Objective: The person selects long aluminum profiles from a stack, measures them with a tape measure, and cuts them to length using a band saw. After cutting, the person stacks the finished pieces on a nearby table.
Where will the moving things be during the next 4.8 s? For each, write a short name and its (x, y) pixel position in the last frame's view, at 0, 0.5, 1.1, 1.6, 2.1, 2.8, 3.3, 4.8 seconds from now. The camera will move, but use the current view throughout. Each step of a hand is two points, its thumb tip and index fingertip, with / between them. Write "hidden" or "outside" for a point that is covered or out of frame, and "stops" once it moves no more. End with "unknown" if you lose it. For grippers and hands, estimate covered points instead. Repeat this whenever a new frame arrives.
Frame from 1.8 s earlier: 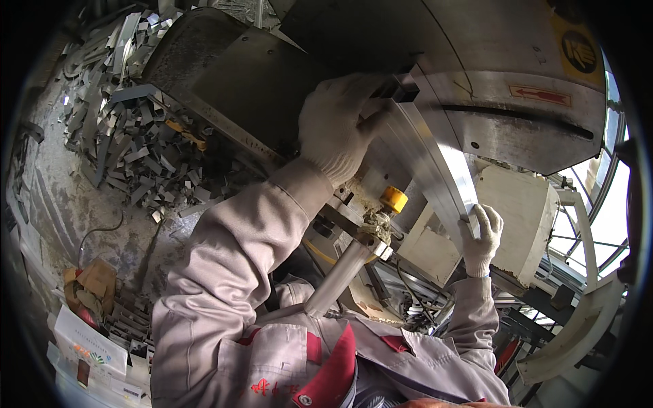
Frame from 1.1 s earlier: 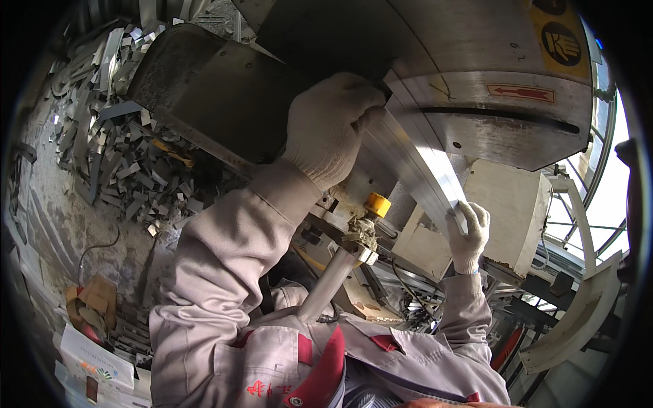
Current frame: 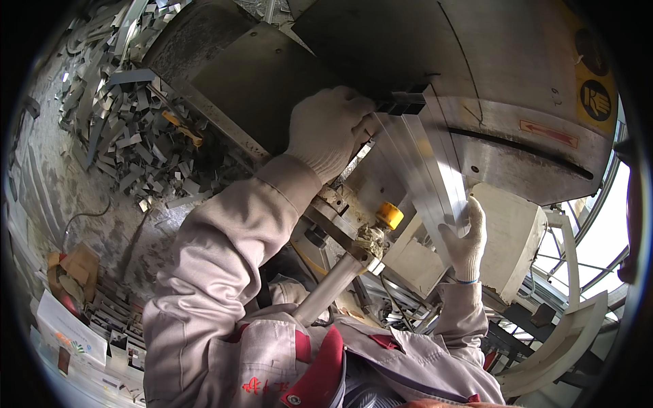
left hand: (368, 117)/(368, 106) (369, 115)/(371, 108) (408, 145)/(404, 93) (400, 143)/(394, 106) (405, 145)/(392, 114) (389, 136)/(380, 102) (402, 145)/(385, 107) (392, 142)/(389, 101)
right hand: (443, 225)/(467, 199) (441, 229)/(460, 197) (441, 237)/(462, 195) (441, 238)/(462, 197) (472, 225)/(444, 201) (445, 240)/(455, 197) (442, 230)/(454, 211) (440, 232)/(454, 210)

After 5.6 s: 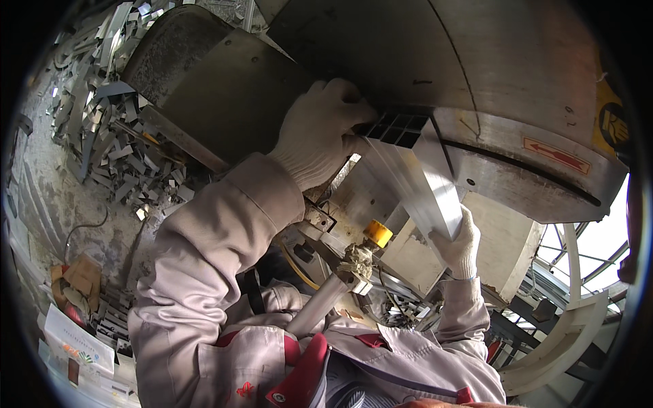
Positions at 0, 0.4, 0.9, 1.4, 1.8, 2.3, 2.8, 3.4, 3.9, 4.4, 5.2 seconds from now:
left hand: (365, 145)/(371, 114) (369, 143)/(373, 112) (365, 128)/(363, 99) (368, 129)/(364, 109) (363, 125)/(364, 107) (362, 127)/(362, 105) (366, 131)/(363, 105) (374, 134)/(367, 107) (379, 130)/(372, 95) (392, 149)/(401, 106) (354, 124)/(349, 105)

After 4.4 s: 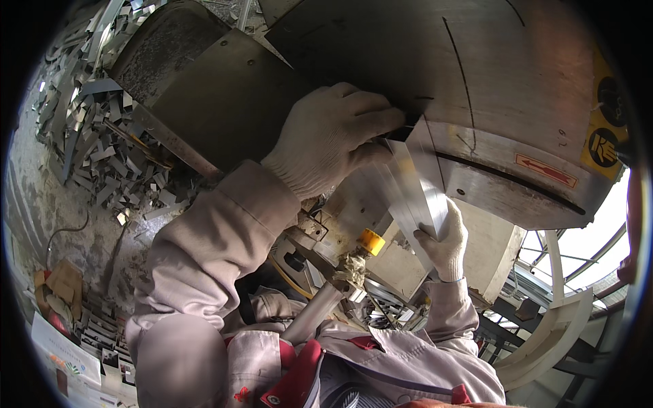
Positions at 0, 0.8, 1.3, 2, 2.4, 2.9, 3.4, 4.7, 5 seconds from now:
bundle of long aluminum profiles: (415, 196) (413, 193) (410, 192) (414, 198) (404, 180) (405, 192) (407, 196) (410, 201) (413, 200)
left hand: (387, 159)/(398, 118) (347, 133)/(342, 113) (353, 131)/(344, 111) (447, 228)/(391, 226) (428, 202)/(402, 197) (423, 219)/(414, 210) (430, 227)/(411, 215) (431, 226)/(418, 223) (434, 225)/(421, 222)
right hand: (418, 232)/(442, 198) (415, 228)/(438, 201) (415, 227)/(436, 197) (428, 230)/(418, 174) (428, 213)/(400, 191) (428, 230)/(406, 202) (433, 239)/(404, 203) (421, 243)/(433, 225) (423, 235)/(434, 226)

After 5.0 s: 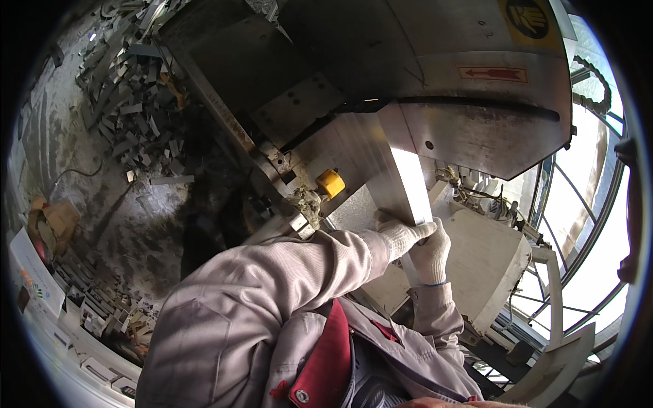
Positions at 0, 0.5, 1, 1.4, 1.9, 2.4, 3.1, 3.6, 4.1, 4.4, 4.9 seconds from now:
bundle of long aluminum profiles: (403, 196) (407, 195) (403, 195) (409, 210) (424, 269) (415, 254) (416, 241) (422, 245) (428, 261) (426, 268) (427, 267)
left hand: (423, 227)/(412, 226) (424, 231)/(416, 222) (422, 231)/(405, 222) (408, 245)/(386, 228) (378, 177)/(427, 186) (376, 183)/(429, 186) (378, 165)/(408, 152) (378, 175)/(412, 151) (381, 175)/(415, 149) (385, 179)/(419, 153) (389, 185)/(418, 164)
right hand: (408, 230)/(421, 222) (407, 230)/(420, 224) (408, 224)/(421, 216) (402, 221)/(430, 202) (400, 245)/(424, 247) (400, 239)/(398, 241) (397, 233)/(393, 233) (367, 283)/(363, 273) (282, 346)/(291, 347) (274, 339)/(279, 339) (275, 339)/(278, 341)

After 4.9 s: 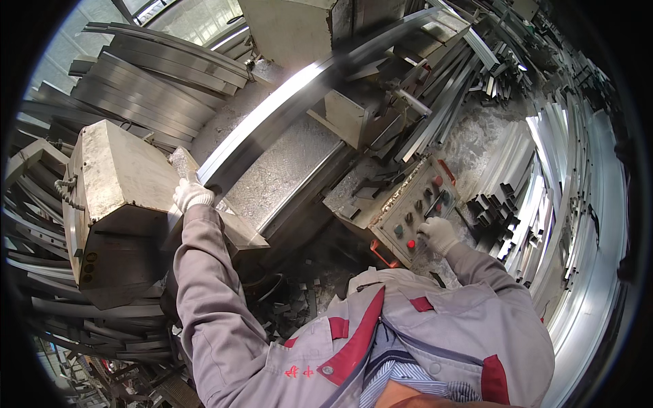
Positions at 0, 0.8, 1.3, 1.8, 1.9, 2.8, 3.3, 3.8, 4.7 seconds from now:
bundle of long aluminum profiles: (291, 97) (281, 107) (256, 128) (251, 134) (251, 133) (235, 150) (232, 157) stops
short flat metal strip: hidden (77, 221) (77, 221) (77, 221) (77, 221) (77, 221) (76, 222) (120, 273) (170, 234)
left hand: (214, 190)/(194, 177) (203, 177)/(198, 173) (213, 171)/(199, 161) (216, 166)/(206, 156) (215, 166)/(206, 157) (220, 173)/(194, 160) (77, 230)/(73, 242) (121, 273)/(108, 290) (182, 224)/(159, 237)
right hand: (419, 237)/(423, 232) (423, 230)/(428, 226) (427, 223)/(432, 221) (426, 229)/(429, 220) (423, 223)/(424, 211) (257, 145)/(230, 134) (260, 140)/(234, 130) (258, 138)/(230, 128) (252, 142)/(231, 134)

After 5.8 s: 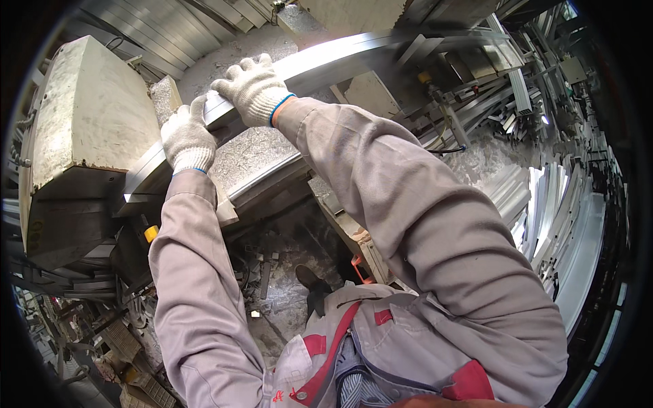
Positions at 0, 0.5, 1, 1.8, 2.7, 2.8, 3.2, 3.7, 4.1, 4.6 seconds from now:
bundle of long aluminum profiles: (316, 63) (297, 73) (333, 53) (324, 56) (374, 37) (374, 37) (363, 32) (320, 42) (329, 43) (326, 45)
short flat metal strip: (146, 166) (145, 162) (147, 156) (146, 150) hidden hidden hidden hidden hidden hidden
left hand: (214, 129)/(202, 101) (216, 124)/(196, 96) (215, 125)/(192, 94) (214, 122)/(193, 93) (233, 100)/(218, 66) (233, 100)/(216, 66) (226, 98)/(210, 65) (226, 97)/(210, 66) (232, 98)/(213, 72) (234, 98)/(213, 71)
right hand: (240, 108)/(220, 90) (417, 261)/(419, 253) (397, 260)/(402, 257) (403, 278)/(411, 266) (421, 242)/(427, 225) (422, 239)/(425, 226) (423, 234)/(424, 224) (424, 244)/(425, 222) (420, 236)/(420, 223) (427, 241)/(427, 224)

